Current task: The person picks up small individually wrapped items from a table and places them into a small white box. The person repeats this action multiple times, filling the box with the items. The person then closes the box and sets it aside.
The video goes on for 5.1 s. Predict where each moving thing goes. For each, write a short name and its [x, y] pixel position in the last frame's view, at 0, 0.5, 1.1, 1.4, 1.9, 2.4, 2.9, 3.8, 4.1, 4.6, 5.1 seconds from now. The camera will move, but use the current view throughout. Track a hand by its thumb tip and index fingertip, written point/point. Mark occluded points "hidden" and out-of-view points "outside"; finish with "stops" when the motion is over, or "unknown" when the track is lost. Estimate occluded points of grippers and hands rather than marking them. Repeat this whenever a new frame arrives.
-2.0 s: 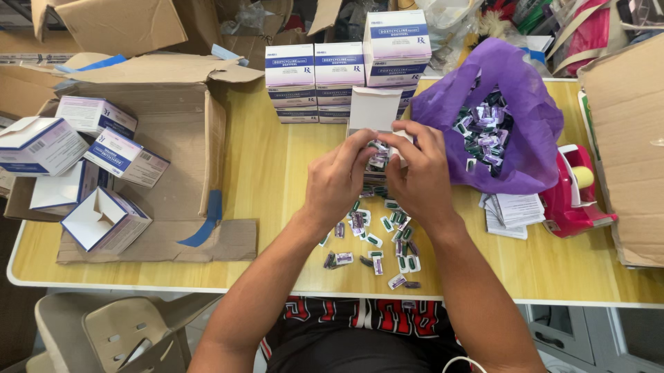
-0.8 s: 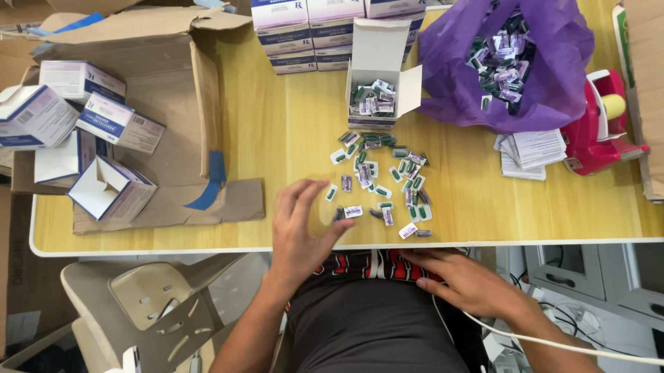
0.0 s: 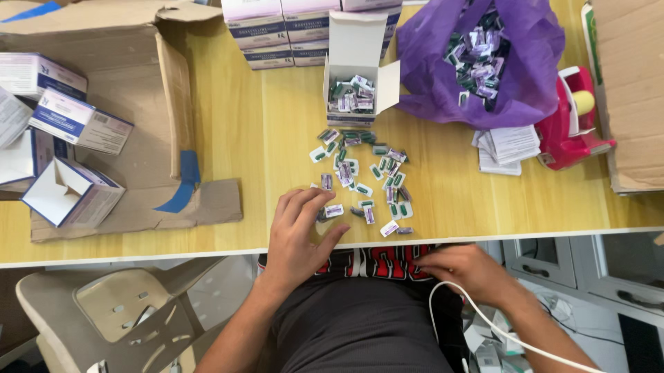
handful of capsule blister packs: hidden [331, 178] [358, 152] [358, 62] [359, 87] [355, 89] [358, 91] [359, 103] hidden hidden hidden
handful of capsule blister packs: hidden hidden hidden hidden hidden hidden hidden hidden hidden [403, 188] [384, 141]
left hand: [345, 227]/[331, 195] [335, 201]/[335, 192] [355, 174]/[359, 159] [351, 69]/[348, 57] [347, 85]/[346, 78] [359, 99]/[352, 87] [351, 87]/[348, 80] [371, 108]/[360, 101] [396, 208]/[390, 161] [400, 206]/[404, 186] [388, 153]/[391, 133]
right hand: [425, 272]/[414, 260] [394, 185]/[396, 175] [373, 173]/[370, 158] [367, 73]/[371, 55] [372, 80]/[377, 70] [367, 88]/[366, 77] [368, 86]/[368, 75] [377, 79]/[373, 64] [379, 80]/[372, 67] [375, 84]/[372, 74] [385, 73]/[382, 60]

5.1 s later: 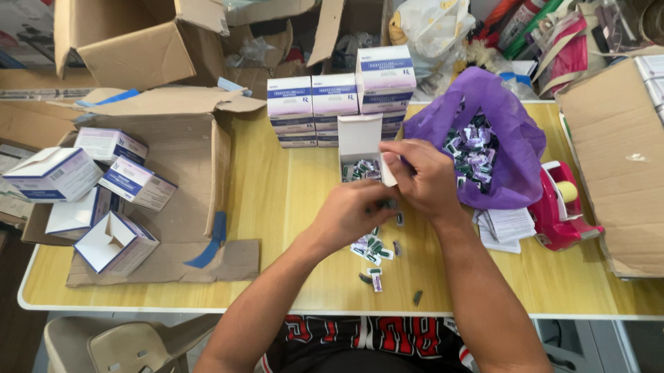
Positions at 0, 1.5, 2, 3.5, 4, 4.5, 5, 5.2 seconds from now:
handful of capsule blister packs: [388, 204] [358, 161] [363, 166] hidden hidden hidden hidden hidden
handful of capsule blister packs: hidden hidden hidden [360, 230] [359, 219] [349, 135] [339, 149] [340, 150]
handful of capsule blister packs: hidden hidden hidden [376, 235] [375, 221] [396, 134] [379, 152] [374, 160]
left hand: [391, 214]/[394, 198] [351, 162]/[345, 151] [358, 165]/[345, 160] [362, 255]/[340, 222] [360, 228]/[361, 215] [367, 138]/[362, 121] [348, 146]/[346, 133] [347, 147]/[346, 135]
right hand: [389, 151]/[386, 142] [367, 163]/[370, 147] [377, 160]/[377, 150] [386, 247]/[404, 212] [374, 230]/[374, 211] [385, 149]/[390, 129] [375, 159]/[377, 141] [369, 165]/[370, 148]

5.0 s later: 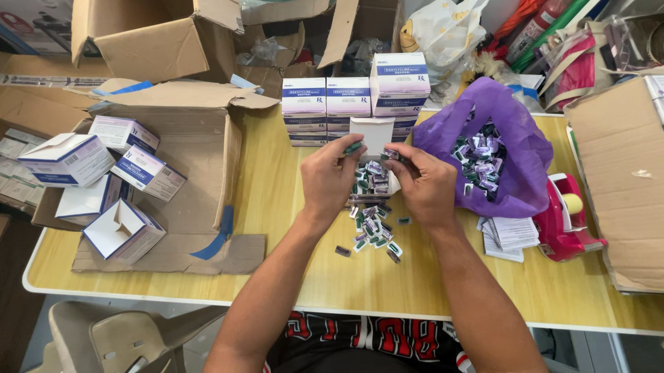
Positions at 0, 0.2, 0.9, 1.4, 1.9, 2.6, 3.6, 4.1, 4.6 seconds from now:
handful of capsule blister packs: [353, 149] [353, 150] [360, 155] [362, 167] [360, 174] hidden hidden hidden hidden
left hand: [361, 147]/[360, 134] [361, 148]/[360, 136] [371, 158]/[369, 144] [357, 169]/[364, 158] [371, 187]/[361, 166] [378, 165]/[370, 128] [365, 156]/[362, 138] stops
right hand: [388, 161]/[390, 143] [381, 167]/[384, 150] [387, 164]/[391, 145] [385, 166]/[388, 150] [388, 165]/[389, 151] [385, 166]/[389, 153] [381, 162]/[392, 141] [383, 161]/[395, 133] [382, 161]/[397, 130]

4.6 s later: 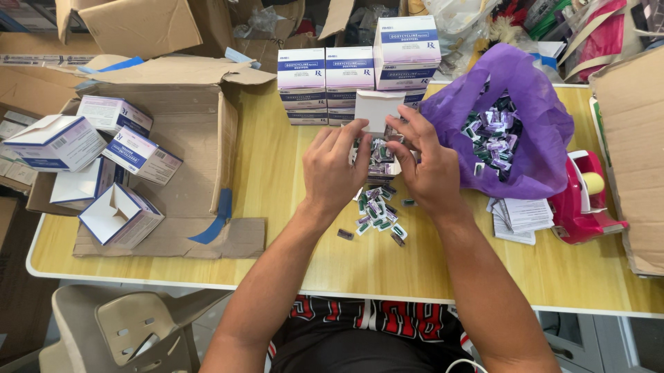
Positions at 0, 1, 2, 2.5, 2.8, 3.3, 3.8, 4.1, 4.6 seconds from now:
handful of capsule blister packs: hidden [372, 212] [376, 204] [383, 163] [386, 151] [382, 153] [369, 164] [369, 171] [380, 155]
left hand: [367, 137]/[365, 122] [364, 137]/[355, 127] [372, 209]/[378, 190] [376, 168]/[382, 149] [380, 156]/[383, 140] [356, 168]/[372, 149] [361, 162]/[360, 150] [363, 169]/[362, 157] [369, 146]/[370, 128]
right hand: [387, 143]/[403, 108] [394, 150]/[398, 122] [389, 213]/[388, 198] [397, 170]/[393, 158] [407, 160]/[400, 146] [406, 168]/[391, 151] [398, 168]/[386, 152] [398, 170]/[389, 153] [397, 148]/[402, 135]

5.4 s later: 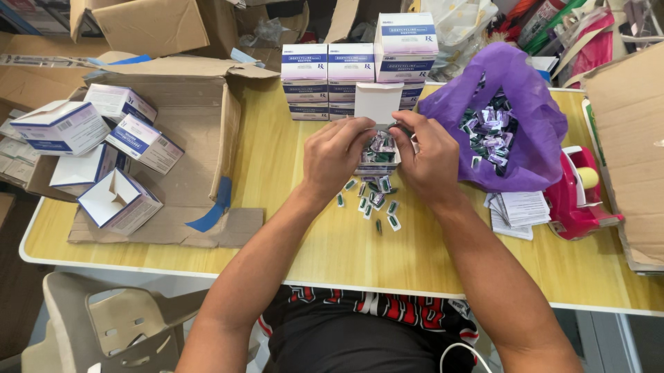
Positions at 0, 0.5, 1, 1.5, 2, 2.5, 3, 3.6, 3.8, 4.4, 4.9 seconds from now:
handful of capsule blister packs: hidden hidden hidden [372, 194] [376, 196] [379, 197] [375, 137] [377, 141] [379, 142] [373, 136] hidden
left hand: [371, 129]/[367, 124] [372, 130]/[358, 118] [378, 141]/[365, 129] [381, 138]/[365, 114] [377, 241]/[393, 196] [379, 205]/[387, 200] [370, 139]/[370, 127] [368, 138]/[366, 124] [378, 146]/[379, 132] [372, 138]/[366, 127] [381, 156]/[374, 147]
right hand: [392, 127]/[397, 114] [381, 138]/[388, 126] [384, 136]/[396, 128] [395, 132]/[402, 130] [395, 144]/[405, 146] [396, 140]/[408, 145] [374, 154]/[384, 130] [389, 140]/[394, 120] [387, 143]/[388, 129] [408, 129]/[413, 124] [404, 133]/[402, 116]

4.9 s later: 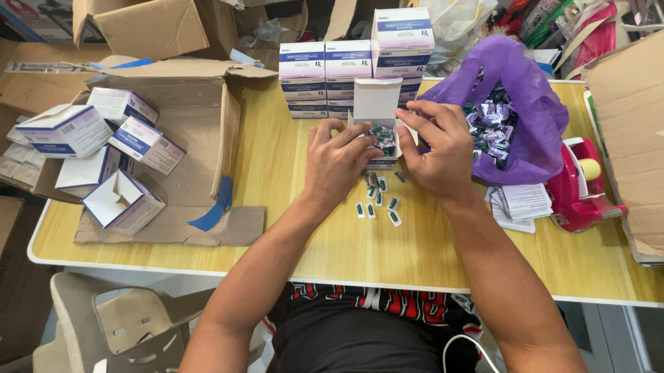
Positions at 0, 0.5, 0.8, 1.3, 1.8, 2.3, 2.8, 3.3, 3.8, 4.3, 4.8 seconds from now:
handful of capsule blister packs: [371, 186] [371, 186] [369, 186] [369, 185] [375, 140] [387, 128] [382, 132] [382, 136] hidden hidden hidden
left hand: [379, 151]/[371, 142] [356, 213]/[348, 175] [353, 215]/[357, 181] [365, 200]/[362, 187] [372, 146]/[366, 141] [383, 139]/[376, 128] [378, 137]/[373, 122] [381, 159]/[374, 157] [368, 224]/[374, 196] [361, 216]/[355, 184] [368, 202]/[363, 190]
right hand: [401, 128]/[399, 111] [385, 199]/[388, 172] [377, 212]/[370, 169] [376, 192]/[375, 182] [389, 146]/[387, 126] [401, 129]/[409, 111] [387, 139]/[392, 116] [384, 135]/[391, 122] [377, 134]/[386, 125] [387, 236]/[379, 181] [380, 197]/[375, 184]

